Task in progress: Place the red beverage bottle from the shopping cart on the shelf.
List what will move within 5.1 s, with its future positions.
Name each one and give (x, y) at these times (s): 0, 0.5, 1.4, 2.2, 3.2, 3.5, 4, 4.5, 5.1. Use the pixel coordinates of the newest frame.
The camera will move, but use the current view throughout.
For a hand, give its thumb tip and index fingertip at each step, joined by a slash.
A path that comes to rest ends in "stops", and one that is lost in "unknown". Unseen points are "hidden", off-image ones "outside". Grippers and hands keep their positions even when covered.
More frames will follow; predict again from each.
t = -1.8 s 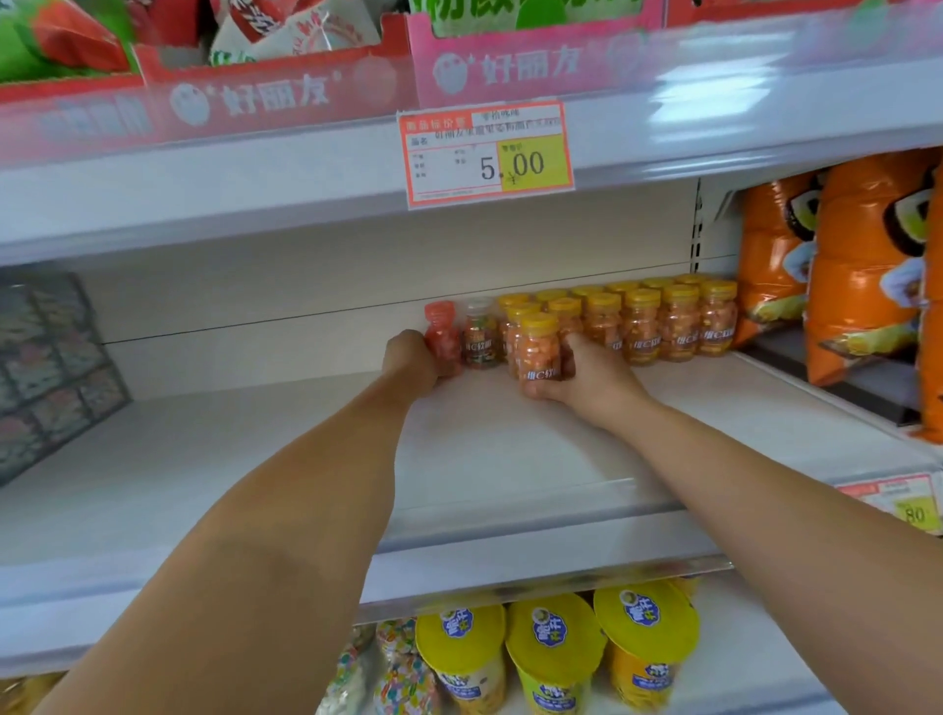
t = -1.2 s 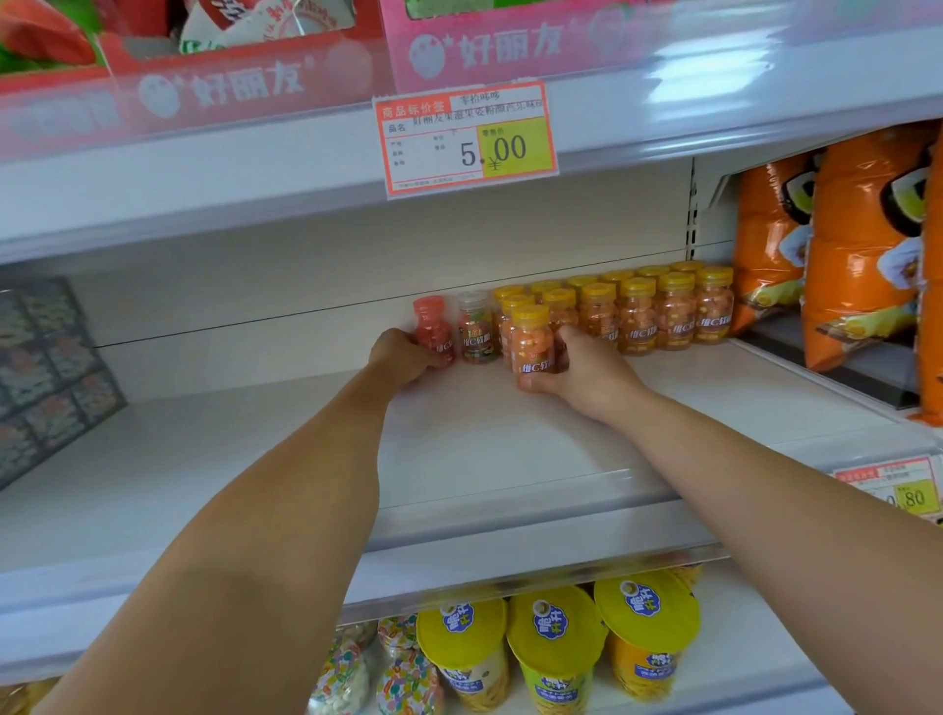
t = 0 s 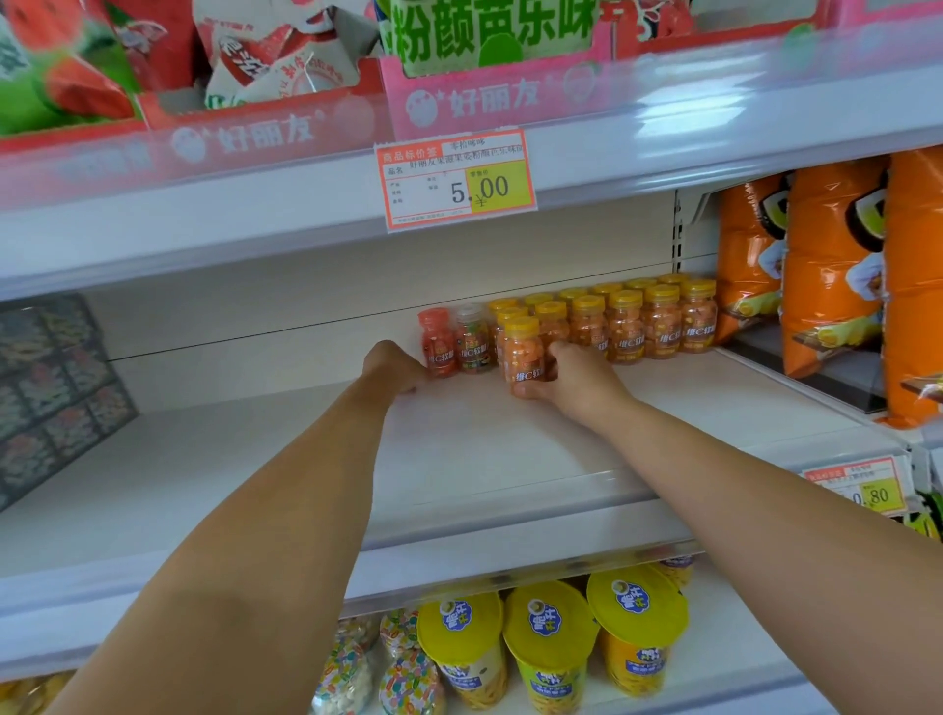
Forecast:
red bottle: hidden hidden hidden hidden (431, 430) (399, 399) (404, 399) (435, 364) (441, 354)
clear bottle with white cap: hidden hidden hidden hidden (586, 393) (484, 389) (483, 391) (484, 358) (481, 351)
left hand: (434, 379)/(412, 375) (499, 492)/(499, 535) outside outside (419, 416)/(380, 400) (401, 381)/(367, 369) (420, 434)/(395, 406) (452, 387)/(421, 379) (456, 381)/(420, 362)
right hand: (510, 389)/(531, 366) (569, 432)/(589, 432) outside outside (549, 463)/(589, 368) (450, 397)/(483, 390) (468, 381)/(455, 348) (470, 330)/(474, 306) (464, 324)/(476, 308)

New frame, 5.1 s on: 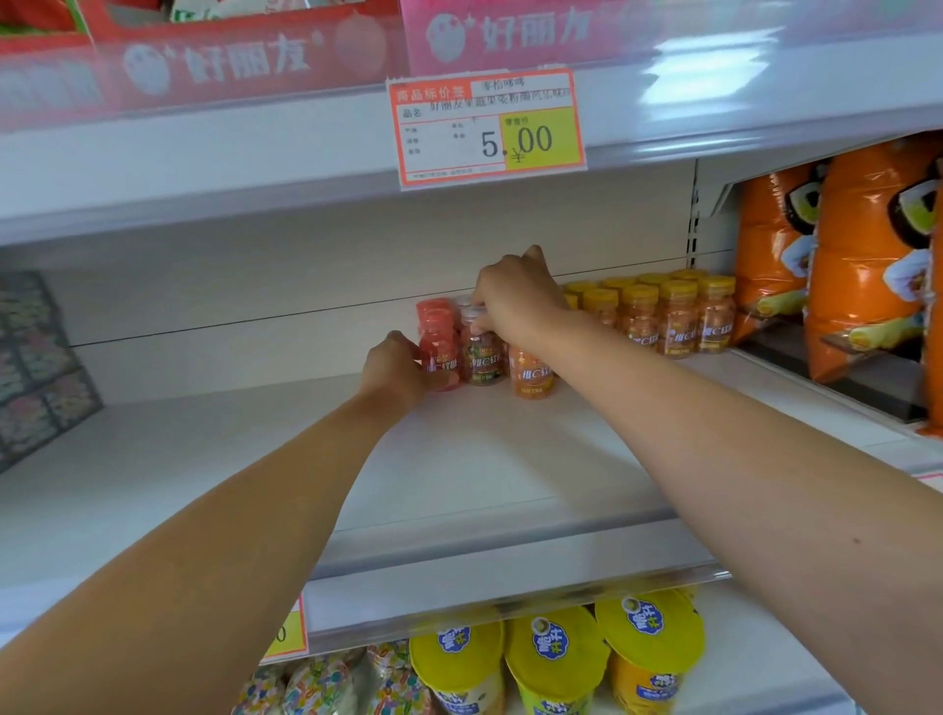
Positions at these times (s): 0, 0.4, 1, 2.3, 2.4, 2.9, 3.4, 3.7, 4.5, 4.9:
red bottle: hidden hidden hidden outside outside (484, 384) (453, 392) (450, 388) (437, 366) (434, 368)
orange bottle with yellow cap: hidden hidden hidden outside outside (789, 400) (582, 383) (597, 375) (582, 349) (582, 349)
left hand: (457, 378)/(417, 356) (461, 412)/(434, 400) outside outside outside (554, 361)/(493, 342) (487, 441)/(464, 408) (481, 439)/(454, 438) (470, 397)/(428, 400) (466, 403)/(427, 400)
right hand: (468, 316)/(480, 299) (465, 319)/(480, 305) outside outside outside (690, 405)/(712, 354) (573, 439)/(569, 387) (566, 429)/(572, 355) (562, 385)/(574, 359) (563, 385)/(579, 355)

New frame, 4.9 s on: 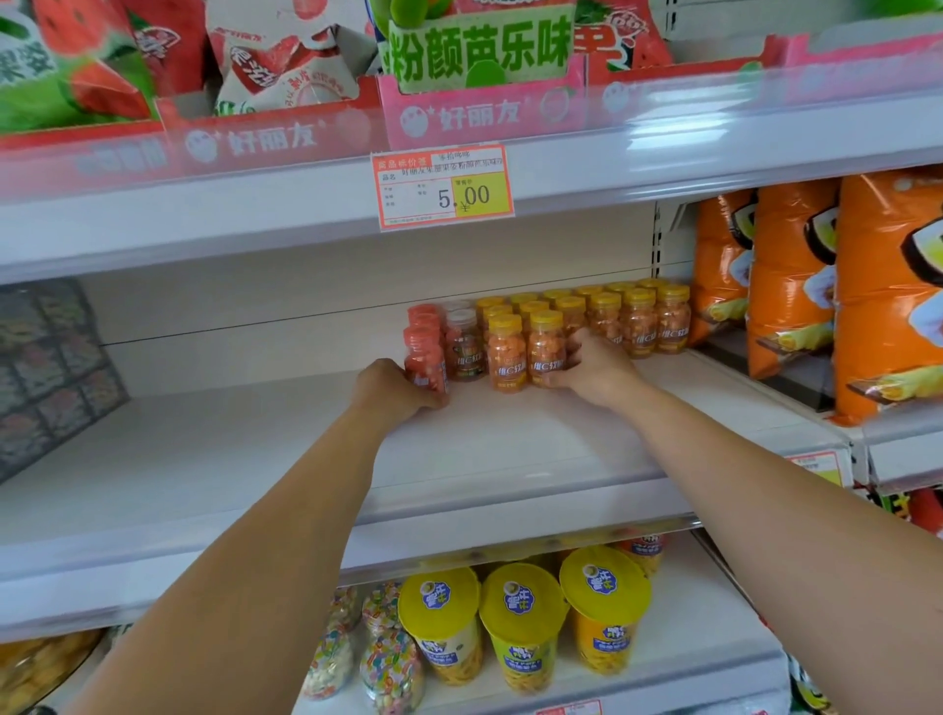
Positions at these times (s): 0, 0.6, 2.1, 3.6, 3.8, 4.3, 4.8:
orange bottle with yellow cap: hidden hidden hidden (607, 364) (600, 368) (601, 360) (581, 347)
orange bottle with yellow cap: hidden hidden hidden (702, 352) (657, 362) (638, 357) (617, 344)
left hand: (449, 396)/(416, 393) (454, 385)/(410, 389) outside (671, 389)/(613, 326) (648, 377)/(594, 335) (630, 390)/(594, 386) (574, 362)/(569, 367)
right hand: (534, 380)/(549, 354) (531, 381)/(552, 346) outside (697, 398)/(731, 347) (644, 384)/(668, 350) (636, 399)/(647, 374) (619, 378)/(635, 356)

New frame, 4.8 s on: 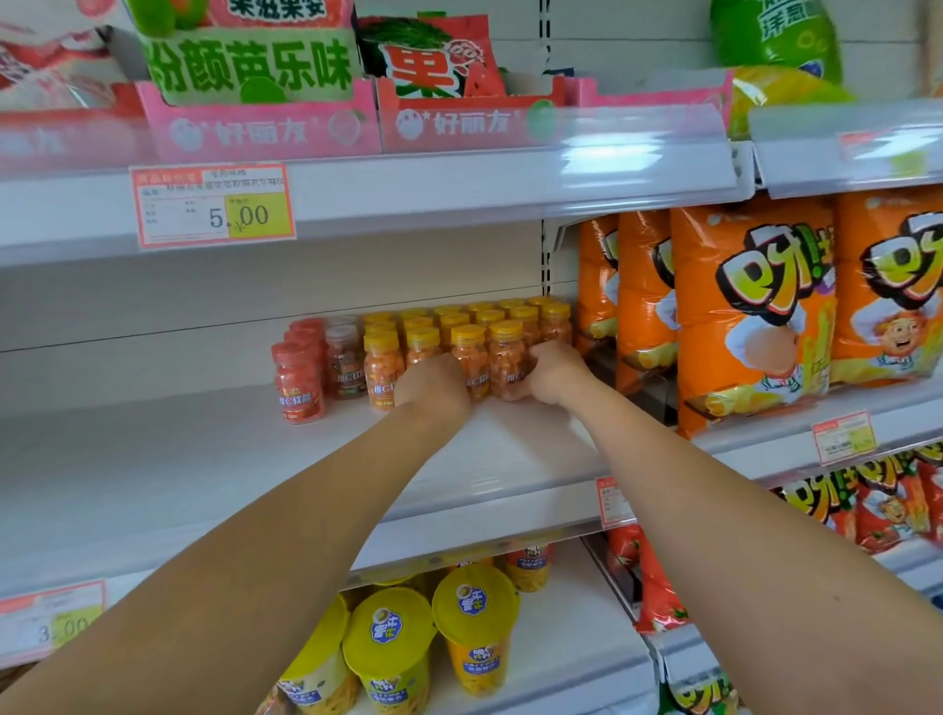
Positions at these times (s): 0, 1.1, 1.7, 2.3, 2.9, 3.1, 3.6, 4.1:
orange bottle with yellow cap: (508, 360) (498, 343) stops
orange bottle with yellow cap: outside outside outside outside (465, 542) (458, 404) (516, 398) (538, 376)
orange bottle with yellow cap: hidden hidden hidden outside (622, 528) (614, 380) (577, 392) (577, 372)
left hand: (452, 379)/(450, 384) (501, 508)/(477, 556) outside outside (459, 509)/(479, 479) (469, 384)/(476, 348) (531, 397)/(509, 359) (556, 405)/(526, 399)
right hand: (497, 395)/(518, 372) (529, 452)/(574, 473) outside outside (635, 498)/(647, 480) (593, 354)/(619, 322) (552, 375)/(576, 336) (566, 381)/(582, 330)

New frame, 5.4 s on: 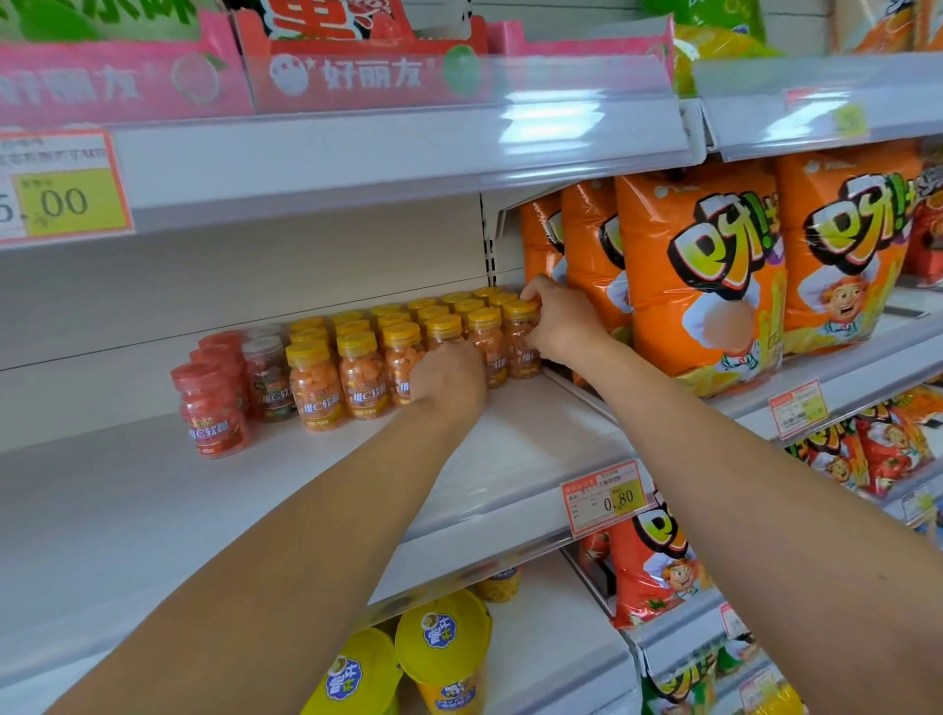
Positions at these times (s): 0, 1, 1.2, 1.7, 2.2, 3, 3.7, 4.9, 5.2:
orange bottle with yellow cap: hidden hidden hidden hidden outside outside (256, 466) (333, 407) (331, 401)
orange bottle with yellow cap: hidden hidden hidden outside outside outside (438, 464) (377, 394) (373, 390)
left hand: (451, 363)/(457, 360) (484, 369)/(472, 375) (510, 426)/(500, 446) outside outside outside (183, 553)/(162, 470) (342, 455)/(317, 419) (341, 443)/(312, 413)
right hand: (530, 332)/(520, 292) (524, 338)/(535, 298) (547, 413)/(565, 395) outside outside outside (445, 480)/(439, 403) (370, 443)/(389, 407) (375, 430)/(388, 412)

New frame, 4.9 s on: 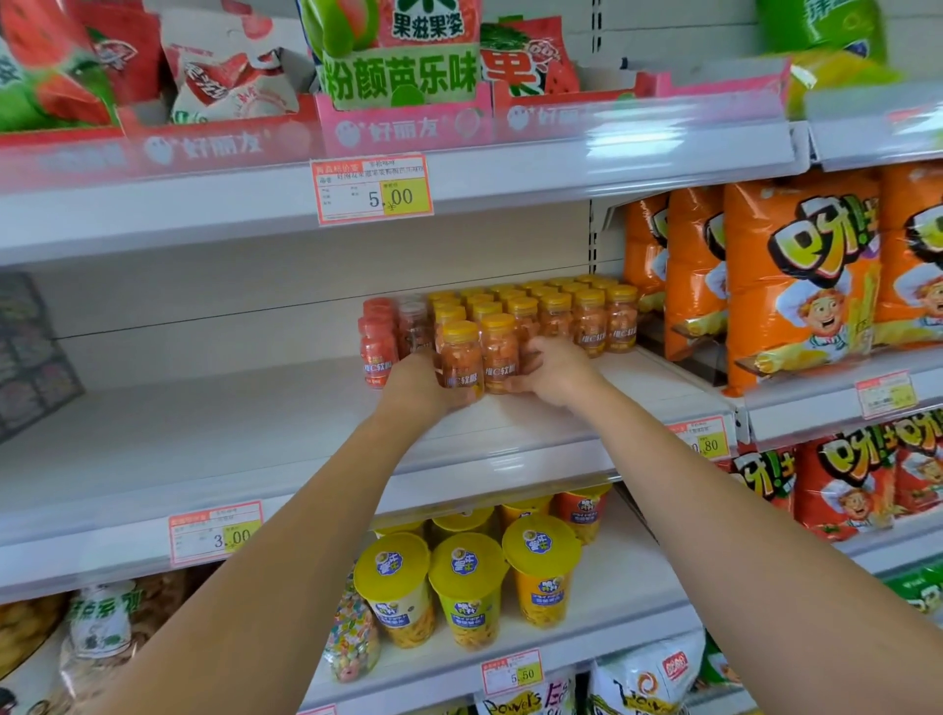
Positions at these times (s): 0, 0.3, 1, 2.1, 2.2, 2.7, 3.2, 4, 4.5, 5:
orange bottle with yellow cap: (501, 352) (496, 350) (485, 342) stops
orange bottle with yellow cap: hidden hidden hidden outside outside outside outside (565, 354) (554, 357) (540, 348)
orange bottle with yellow cap: hidden hidden hidden outside outside outside outside (631, 350) (595, 352) (577, 344)
left hand: (480, 391)/(459, 365) (477, 383)/(453, 361) (468, 381)/(452, 389) outside outside outside outside (593, 386)/(561, 386) (572, 392)/(540, 391) (561, 376)/(524, 376)
right hand: (499, 386)/(511, 362) (501, 378)/(508, 367) (528, 344)/(532, 346) outside outside outside outside (609, 384)/(635, 374) (579, 387)/(603, 370) (571, 363)/(586, 359)

